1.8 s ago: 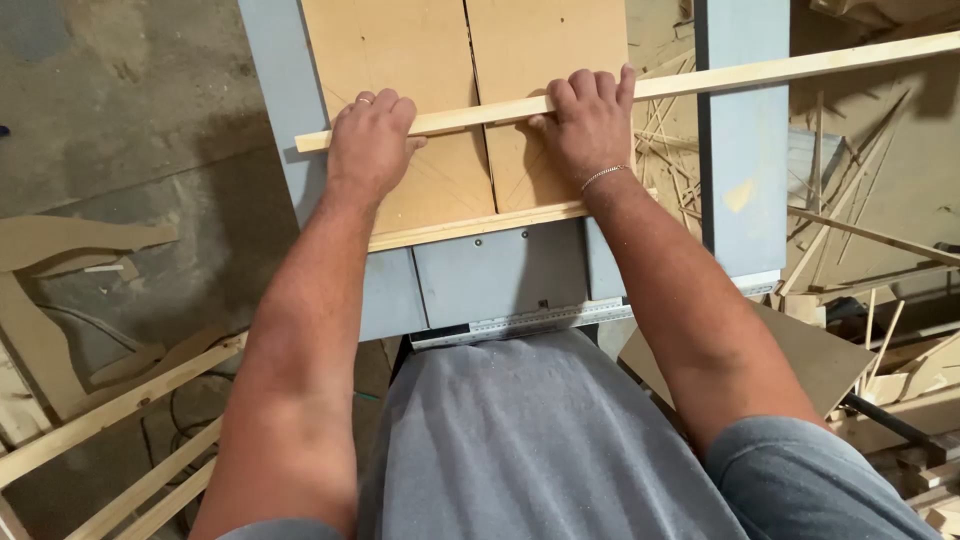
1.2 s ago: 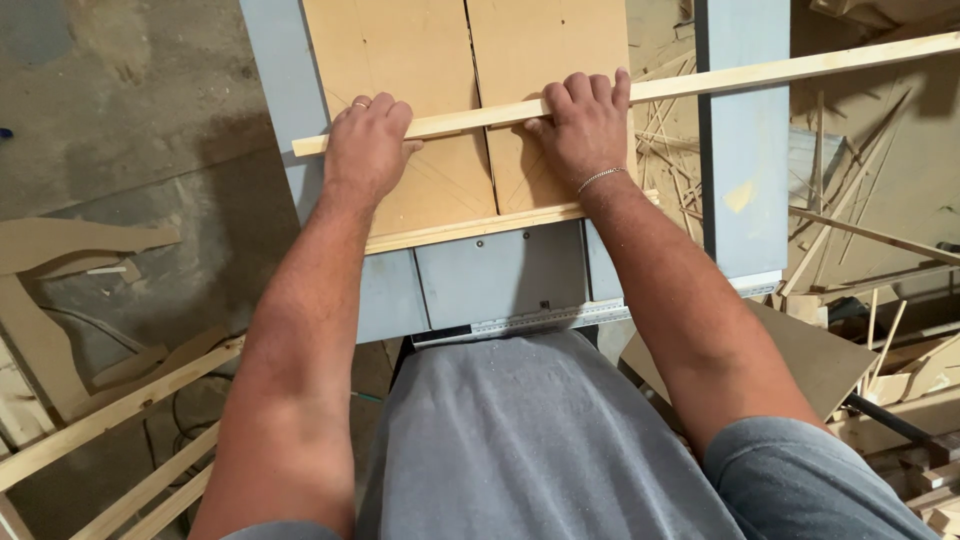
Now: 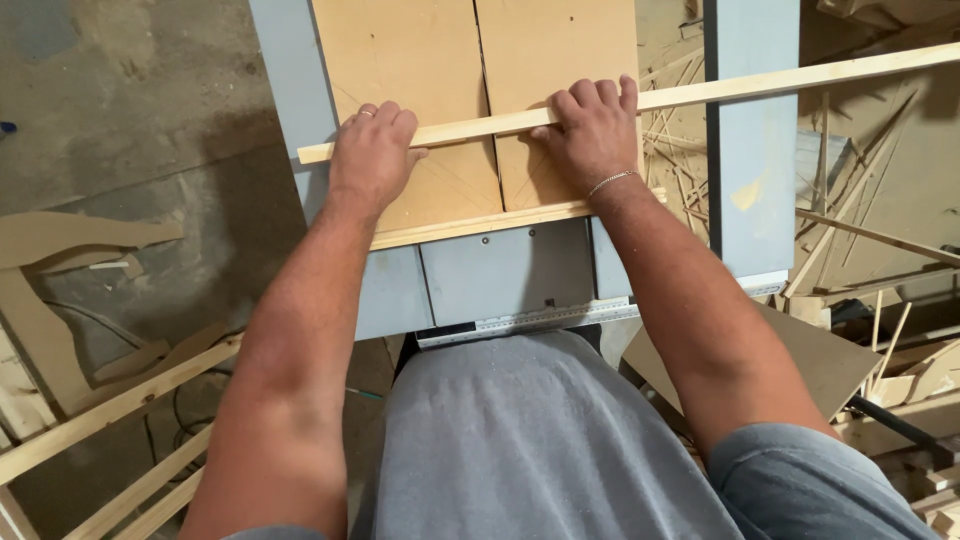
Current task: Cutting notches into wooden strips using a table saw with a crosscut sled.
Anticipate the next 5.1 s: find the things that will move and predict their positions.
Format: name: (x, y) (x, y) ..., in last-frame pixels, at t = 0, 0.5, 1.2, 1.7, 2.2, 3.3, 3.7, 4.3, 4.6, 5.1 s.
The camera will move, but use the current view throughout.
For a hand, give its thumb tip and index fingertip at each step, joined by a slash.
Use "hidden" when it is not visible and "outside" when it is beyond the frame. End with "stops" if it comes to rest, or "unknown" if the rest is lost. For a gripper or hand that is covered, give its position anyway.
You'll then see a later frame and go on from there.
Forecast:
notched pine strip: (642, 100) (650, 106) (660, 105) (661, 103) (659, 102) (648, 94) stops
left hand: (424, 158)/(400, 140) (433, 164)/(410, 145) (442, 162)/(422, 145) (445, 160)/(425, 142) (445, 159)/(424, 141) (437, 153)/(415, 134) (423, 151)/(401, 131) stops
right hand: (533, 131)/(561, 113) (536, 136)/(567, 118) (548, 137)/(578, 116) (555, 133)/(580, 113) (540, 113)/(578, 111) (532, 107)/(572, 103) (517, 104)/(557, 100) stops

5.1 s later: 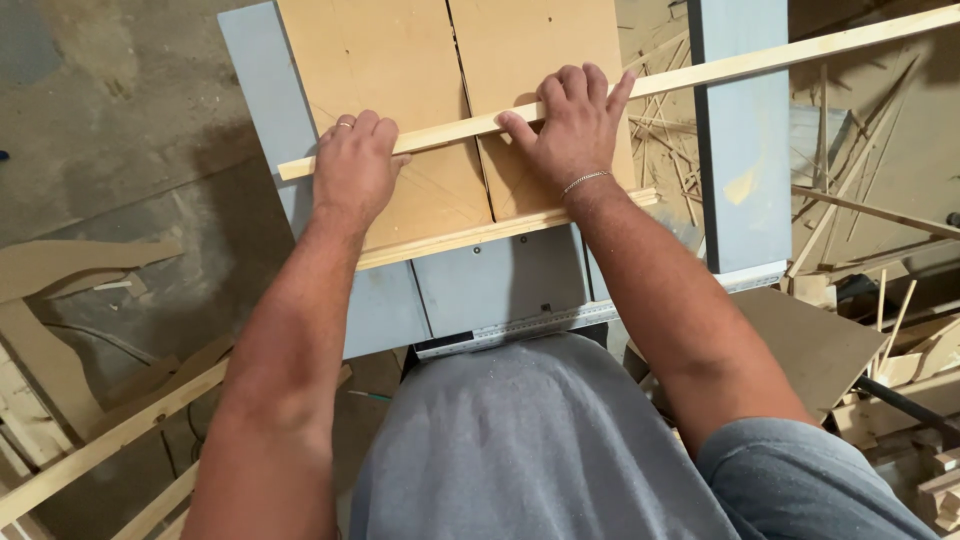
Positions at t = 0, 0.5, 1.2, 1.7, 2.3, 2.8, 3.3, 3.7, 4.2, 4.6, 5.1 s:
notched pine strip: (629, 89) (644, 90) (651, 89) (669, 87) (669, 178) (675, 211) (652, 207) (643, 212) (640, 211) (642, 208) (665, 140)
left hand: (405, 160)/(383, 149) (424, 161)/(402, 147) (430, 161)/(410, 146) (433, 163)/(409, 148) (415, 204)/(371, 245) (418, 242)/(377, 270) (398, 231)/(360, 235) (379, 231)/(378, 222) (383, 228)/(378, 214) (386, 230)/(379, 214) (407, 198)/(397, 177)
right hand: (501, 115)/(545, 105) (523, 115)/(565, 104) (530, 114)/(572, 103) (548, 130)/(580, 101) (599, 161)/(642, 187) (606, 202)/(638, 216) (653, 216)/(656, 191) (659, 186)/(658, 179) (658, 190)/(649, 182) (657, 191)/(647, 183) (618, 160)/(613, 137)

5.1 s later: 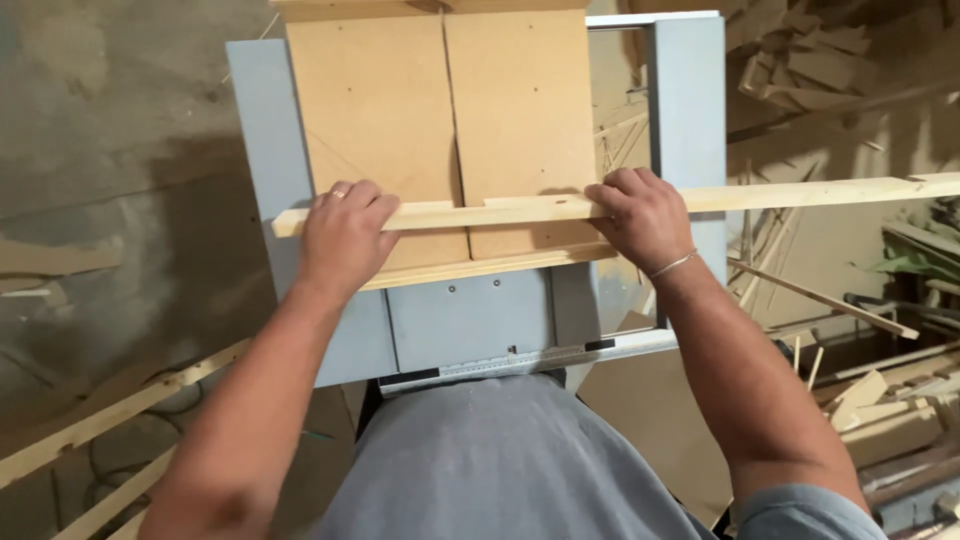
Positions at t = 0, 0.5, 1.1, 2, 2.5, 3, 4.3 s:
notched pine strip: (638, 202) (625, 195) (621, 181) (602, 170) (601, 171) (615, 171) (625, 171)
left hand: (399, 229)/(392, 208) (406, 225)/(396, 208) (405, 222)/(390, 203) (420, 208)/(399, 192) (428, 210)/(403, 192) (442, 208)/(421, 189) (432, 210)/(413, 193)
right hand: (594, 215)/(592, 195) (579, 208)/(581, 192) (566, 198)/(564, 180) (513, 191)/(512, 168) (516, 189)/(518, 171) (532, 189)/(535, 168) (594, 169)/(628, 178)

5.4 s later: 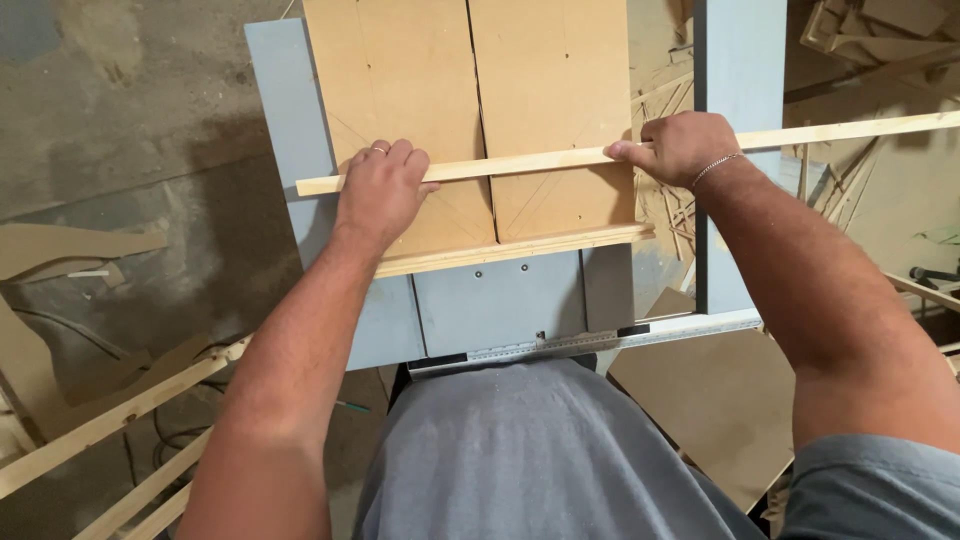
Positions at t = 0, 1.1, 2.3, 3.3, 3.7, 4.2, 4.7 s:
notched pine strip: (638, 153) (631, 150) (643, 154) (636, 150) (634, 151) (661, 157) (646, 283)
left hand: (436, 191)/(412, 175) (441, 192)/(419, 175) (456, 195)/(436, 179) (430, 193)/(409, 173) (429, 193)/(408, 173) (428, 188)/(405, 177) (342, 269)/(342, 267)
right hand: (611, 149)/(653, 157) (619, 144)/(657, 154) (633, 147)/(671, 152) (605, 147)/(648, 155) (607, 144)/(648, 155) (614, 155)/(653, 155) (687, 252)/(693, 218)

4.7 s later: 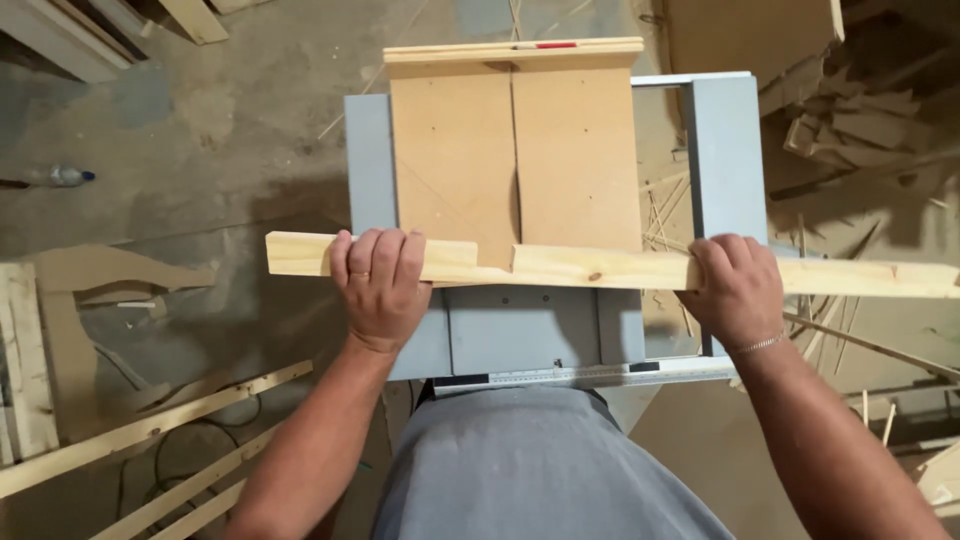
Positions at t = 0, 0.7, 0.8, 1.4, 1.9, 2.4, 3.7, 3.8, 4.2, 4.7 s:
notched pine strip: (653, 270) (520, 305) (501, 309) (346, 382) (148, 447) (127, 449) (201, 446) stops
notched pine strip: (187, 486) (187, 486) (187, 486) (187, 486) (187, 486) (187, 486) outside outside (342, 475) (494, 413)
left hand: (416, 241)/(419, 236) (225, 476)/(221, 451) outside/(262, 481) outside outside outside outside outside outside outside

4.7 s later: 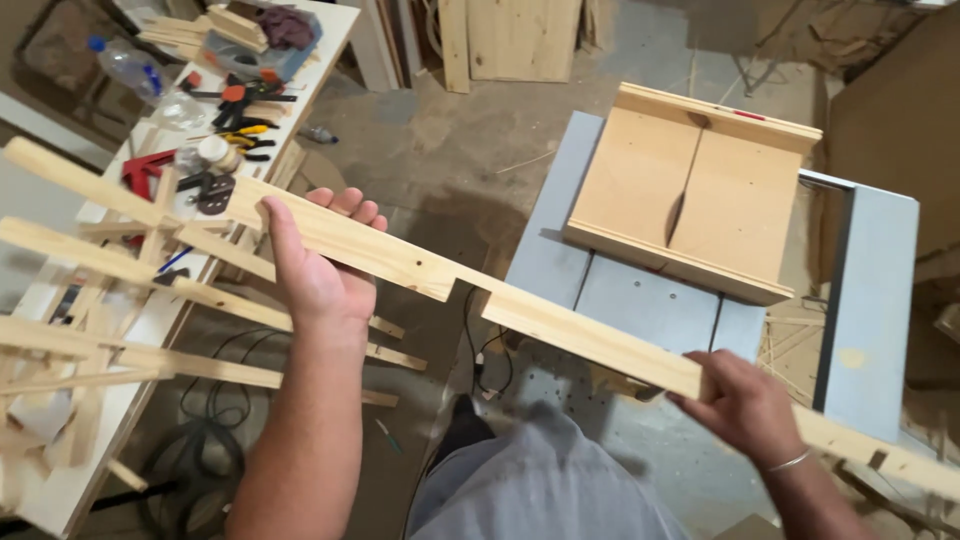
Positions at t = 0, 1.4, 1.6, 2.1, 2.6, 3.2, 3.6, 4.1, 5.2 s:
notched pine strip: (615, 348) (817, 251) (816, 261) (788, 271) (776, 260) (769, 264) (772, 265) (769, 251) (765, 215)
wooden crosscut sled: (686, 192) (686, 192) (686, 192) (686, 192) (686, 192) (686, 192) (686, 192) (688, 187) (690, 168)
left hand: (265, 204)/(326, 198) (644, 221)/(637, 208) (656, 229)/(647, 211) (637, 245)/(639, 214) (654, 202)/(661, 197) (647, 208)/(657, 199) (646, 218)/(654, 208) (648, 207)/(657, 197) (657, 176)/(661, 169)
right hand: (673, 397)/(688, 360) (761, 262)/(768, 253) (757, 270)/(760, 264) (758, 292)/(762, 274) (782, 279)/(792, 289) (780, 281)/(791, 289) (737, 292)/(745, 256) (752, 268)/(746, 241) (756, 241)/(750, 211)

